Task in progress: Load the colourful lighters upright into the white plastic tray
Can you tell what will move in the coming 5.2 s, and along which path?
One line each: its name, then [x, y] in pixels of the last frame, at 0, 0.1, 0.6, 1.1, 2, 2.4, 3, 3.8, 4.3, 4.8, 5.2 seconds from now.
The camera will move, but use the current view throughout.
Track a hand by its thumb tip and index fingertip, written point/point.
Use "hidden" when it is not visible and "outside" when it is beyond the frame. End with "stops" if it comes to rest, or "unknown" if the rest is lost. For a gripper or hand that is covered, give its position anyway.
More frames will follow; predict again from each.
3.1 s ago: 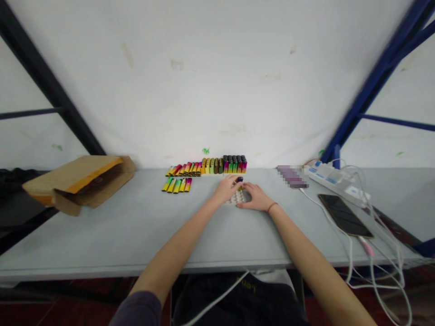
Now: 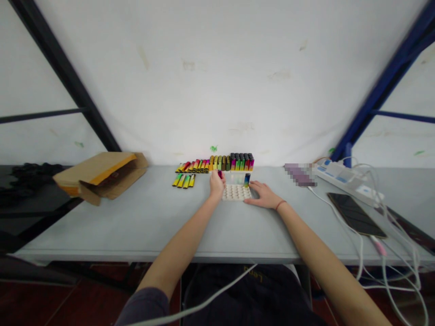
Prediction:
magenta and yellow lighter: [220, 176] [222, 175] [245, 182] [246, 181] stops
yellow lighter: [192, 181] [192, 181] [192, 181] [192, 181] [201, 184] [210, 180] [220, 177] [218, 177] [218, 177] [246, 184] [247, 185]
left hand: [215, 167]/[222, 176] [218, 167]/[225, 175] [248, 182]/[250, 179] [247, 182]/[249, 178] [203, 181]/[200, 182] [212, 184]/[211, 184] [224, 172]/[223, 173] [215, 167]/[218, 176] [214, 168]/[220, 175] [248, 183]/[249, 180] [242, 180]/[241, 174]

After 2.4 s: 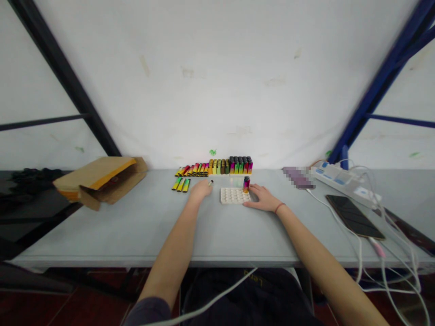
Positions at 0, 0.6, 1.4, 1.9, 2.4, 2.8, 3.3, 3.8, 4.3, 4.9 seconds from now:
yellow lighter: [210, 184] [220, 180] [217, 180] [217, 181] [246, 188] stops
green and yellow lighter: [186, 185] [186, 185] [186, 185] [186, 185] [186, 185] [186, 185] [190, 182] [215, 178] stops
left hand: [211, 187]/[211, 187] [224, 176]/[223, 176] [214, 170]/[218, 179] [214, 171]/[220, 178] [248, 186]/[248, 183] [241, 183]/[240, 177] [195, 177]/[190, 182] [213, 170]/[217, 172] [215, 168]/[219, 179] [212, 168]/[218, 178]

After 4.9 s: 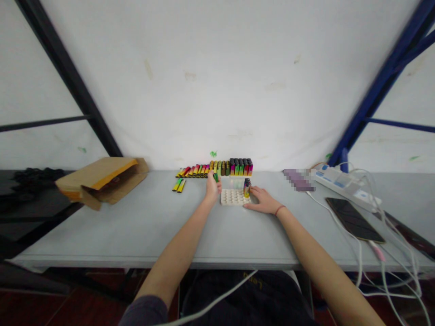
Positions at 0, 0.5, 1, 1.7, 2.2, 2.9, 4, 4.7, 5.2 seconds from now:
green and yellow lighter: [216, 178] [214, 178] [239, 184] [246, 192] stops
teal and yellow lighter: [181, 186] [181, 186] [181, 186] [181, 186] [183, 181] [208, 183] [201, 189] stops
yellow lighter: [177, 185] [177, 185] [177, 185] [177, 185] hidden hidden [223, 181] [222, 181] [243, 188]
left hand: [213, 169]/[218, 179] [210, 168]/[216, 177] [242, 182]/[243, 182] [250, 191]/[249, 187] [183, 180]/[180, 177] [208, 186]/[206, 184] [221, 171]/[223, 183] [218, 171]/[223, 182] [249, 188]/[249, 187]

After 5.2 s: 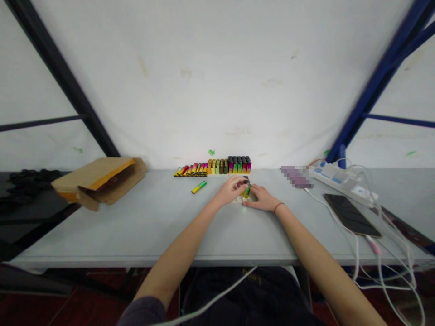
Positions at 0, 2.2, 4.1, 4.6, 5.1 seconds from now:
teal and yellow lighter: [199, 187] [210, 169] [215, 180] [236, 183] [240, 183]
yellow lighter: [242, 186] [247, 194] stops
left hand: [248, 185]/[247, 184] [216, 167]/[215, 172] [212, 168]/[216, 174] [240, 183]/[240, 179] [234, 178]/[236, 172]

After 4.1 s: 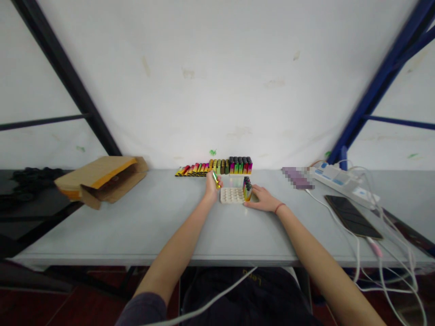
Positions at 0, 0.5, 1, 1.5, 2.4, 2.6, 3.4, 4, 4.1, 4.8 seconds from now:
teal and yellow lighter: [216, 180] [237, 183] stops
bunch of colourful lighters: [185, 170] [185, 170] [185, 170] [185, 169] [181, 175] [178, 180] [182, 189] [197, 187] stops
red and yellow lighter: hidden hidden hidden hidden hidden hidden [189, 188] [207, 185] stops
left hand: [213, 168]/[217, 174] [241, 184]/[241, 179] [234, 178]/[237, 172] [191, 167]/[191, 165] [184, 176]/[187, 174] [184, 181]/[186, 177] [189, 191]/[190, 187] [205, 186]/[202, 181] [205, 192]/[204, 185] [207, 195]/[207, 186]

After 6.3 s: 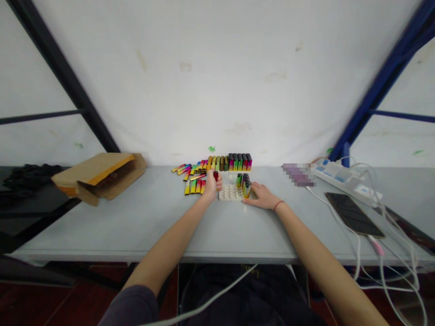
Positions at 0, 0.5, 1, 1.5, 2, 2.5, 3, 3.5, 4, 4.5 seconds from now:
red and yellow lighter: [216, 177] [210, 176] [213, 177] [231, 179] [238, 183] stops
red and yellow lighter: [203, 187] [203, 187] [203, 187] [203, 187] [203, 187] [203, 187] [207, 184] [212, 175] stops
left hand: [213, 163]/[216, 179] [207, 167]/[211, 178] [210, 167]/[215, 177] [235, 177]/[236, 175] [239, 183]/[239, 179] [228, 178]/[229, 175] [211, 185]/[205, 189] [210, 166]/[212, 171] [213, 165]/[218, 172] [213, 166]/[215, 174]

